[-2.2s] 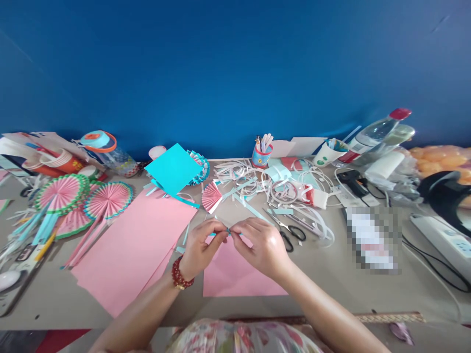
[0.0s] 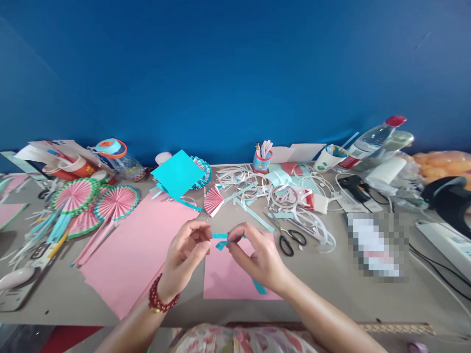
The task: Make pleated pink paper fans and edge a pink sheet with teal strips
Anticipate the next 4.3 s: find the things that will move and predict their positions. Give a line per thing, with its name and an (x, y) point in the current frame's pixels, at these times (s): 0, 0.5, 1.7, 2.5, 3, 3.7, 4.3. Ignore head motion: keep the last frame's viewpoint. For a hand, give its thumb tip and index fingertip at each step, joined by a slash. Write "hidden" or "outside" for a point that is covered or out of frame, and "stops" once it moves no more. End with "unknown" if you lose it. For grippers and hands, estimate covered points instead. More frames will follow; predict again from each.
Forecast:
teal paper strip: (243, 257) (251, 260) (234, 258) (234, 289) (232, 293) stops
left hand: (207, 243)/(210, 232) (211, 243)/(215, 246) (201, 255)/(199, 261) (202, 287)/(203, 291) (201, 289)/(202, 293) stops
right hand: (233, 242)/(231, 243) (236, 247)/(234, 227) (265, 256)/(270, 264) (265, 286)/(267, 293) (264, 288)/(265, 295) stops

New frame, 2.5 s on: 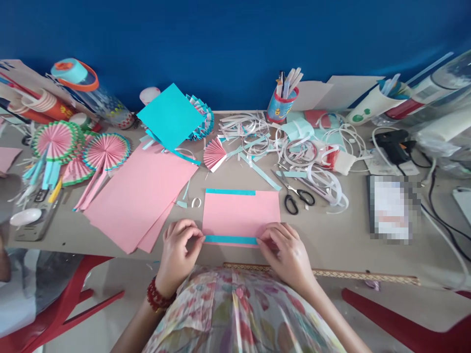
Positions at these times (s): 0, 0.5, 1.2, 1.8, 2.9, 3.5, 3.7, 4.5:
pink paper sheet with teal edge: (241, 216) (241, 216) (241, 216) (241, 216) (241, 216) (241, 216) (241, 216) (237, 196)
teal paper strip: (230, 239) (229, 242) (229, 243) (228, 243) (228, 243) (227, 242) (229, 242) (226, 220)
left hand: (200, 236)/(201, 239) (198, 237)/(200, 240) (198, 238)/(200, 241) (198, 238)/(199, 241) (198, 239)/(199, 241) (192, 236)/(193, 233) (198, 244)/(206, 229) (210, 247)/(213, 214)
right hand: (263, 239)/(264, 245) (261, 240)/(261, 245) (260, 241)/(261, 246) (260, 242)/(261, 246) (260, 242)/(261, 246) (262, 241)/(262, 243) (262, 241)/(260, 243) (241, 232)/(241, 201)

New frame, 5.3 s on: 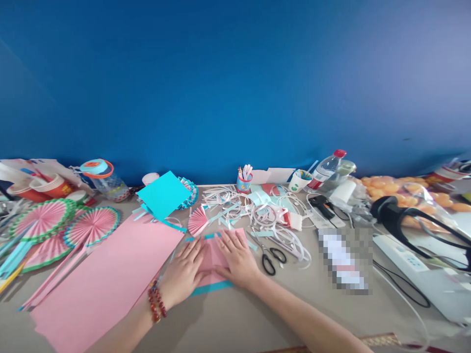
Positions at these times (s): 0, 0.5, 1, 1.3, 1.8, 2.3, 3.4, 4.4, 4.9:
pink paper sheet with teal edge: (216, 259) (225, 261) (222, 261) (220, 266) (216, 270) (215, 271) (222, 288) (225, 292) (225, 292)
teal paper strip: (211, 288) (220, 291) (226, 286) (231, 292) (226, 294) (226, 294) (231, 318) (212, 324) (212, 324)
teal paper strip: hidden hidden hidden hidden hidden hidden (243, 188) (239, 277) (237, 281)
left hand: (207, 269)/(212, 244) (228, 301)/(232, 260) (235, 310)/(238, 264) (238, 302)/(234, 268) (232, 303)/(235, 266) (231, 301)/(234, 266) (233, 322)/(239, 288) (215, 279)/(220, 279) (229, 282)/(229, 282)
right hand: (214, 268)/(215, 237) (233, 215)/(231, 216) (230, 235)/(222, 229) (223, 223)/(218, 221) (205, 203)/(204, 197) (205, 201)/(203, 195) (246, 187)/(249, 188) (257, 274)/(258, 287) (248, 275)/(250, 288)

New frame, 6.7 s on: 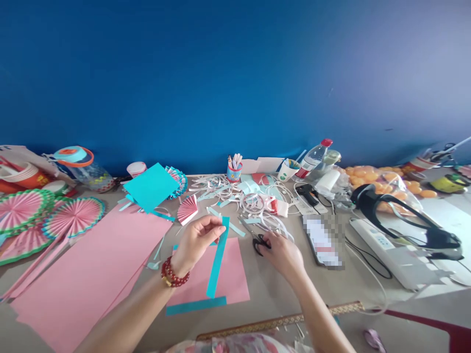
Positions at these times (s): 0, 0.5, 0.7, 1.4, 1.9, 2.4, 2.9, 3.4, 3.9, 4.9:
teal paper strip: (219, 257) (217, 247) (223, 246) (224, 245) (225, 247) (225, 247) (225, 248) (225, 248) (225, 248) (196, 247)
black-handled scissors: (257, 239) (261, 231) (238, 240) (229, 244) (229, 245) (229, 245) (229, 245) (228, 246) (229, 246) (256, 234)
left hand: (224, 228)/(223, 230) (217, 219)/(213, 226) (217, 220)/(213, 227) (219, 225)/(213, 231) (219, 226)/(213, 232) (219, 227)/(213, 233) (219, 227)/(213, 233) (219, 227)/(213, 234) (220, 226)/(213, 233) (214, 225)/(214, 224)
right hand: (263, 245)/(265, 244) (259, 235)/(261, 235) (238, 246)/(241, 247) (227, 256)/(231, 255) (227, 253)/(232, 257) (228, 254)/(232, 258) (227, 254)/(233, 258) (227, 253)/(234, 259) (227, 252)/(234, 259) (259, 233)/(263, 233)

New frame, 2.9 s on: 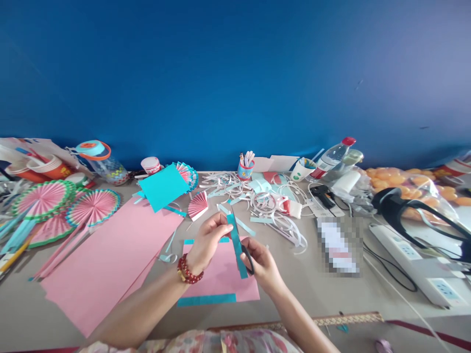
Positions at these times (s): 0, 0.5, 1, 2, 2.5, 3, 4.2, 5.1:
teal paper strip: (238, 246) (238, 246) (238, 246) (209, 243) (227, 231) (234, 235) (229, 232) (221, 228)
black-handled scissors: (242, 244) (242, 244) (243, 245) (268, 234) (267, 235) stops
left hand: (232, 224)/(225, 230) (232, 225)/(225, 231) (233, 224)/(225, 230) (226, 223)/(226, 221) (231, 234)/(231, 233) (213, 232)/(226, 229) (208, 229)/(215, 230) (195, 222)/(207, 211)
right hand: (240, 252)/(244, 257) (239, 252)/(245, 257) (239, 250)/(245, 257) (269, 233)/(274, 233) (246, 224)/(246, 226) (264, 243)/(262, 243) (245, 234)/(244, 237) (278, 187)/(275, 186)

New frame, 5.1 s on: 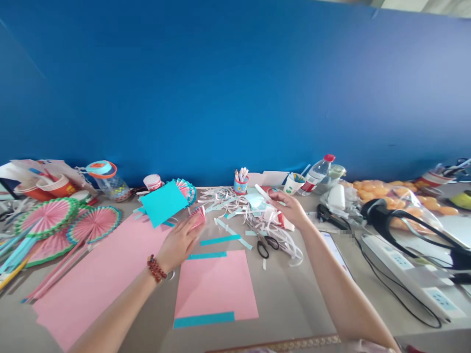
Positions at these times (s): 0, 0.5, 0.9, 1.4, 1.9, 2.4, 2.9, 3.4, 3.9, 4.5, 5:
white double-sided tape roll: (263, 193) (224, 197) (205, 194) (196, 207) (196, 213) (195, 219) (196, 220) (199, 248) (205, 249) (206, 247) (206, 238)
left hand: (194, 236)/(205, 225) (215, 205)/(219, 204) (208, 205)/(209, 209) (202, 212)/(204, 216) (203, 213)/(205, 216) (203, 217)/(206, 221) (206, 220)/(207, 225) (209, 245)/(210, 249) (214, 247)/(217, 249) (217, 242)/(214, 251) (196, 242)/(198, 250)
right hand: (271, 201)/(268, 200) (233, 207)/(231, 206) (220, 202)/(221, 202) (215, 206)/(218, 207) (214, 211)/(219, 212) (216, 217)/(221, 217) (217, 219)/(222, 221) (226, 235)/(227, 233) (229, 242)/(232, 246) (235, 246)/(237, 251) (251, 249)/(252, 253)

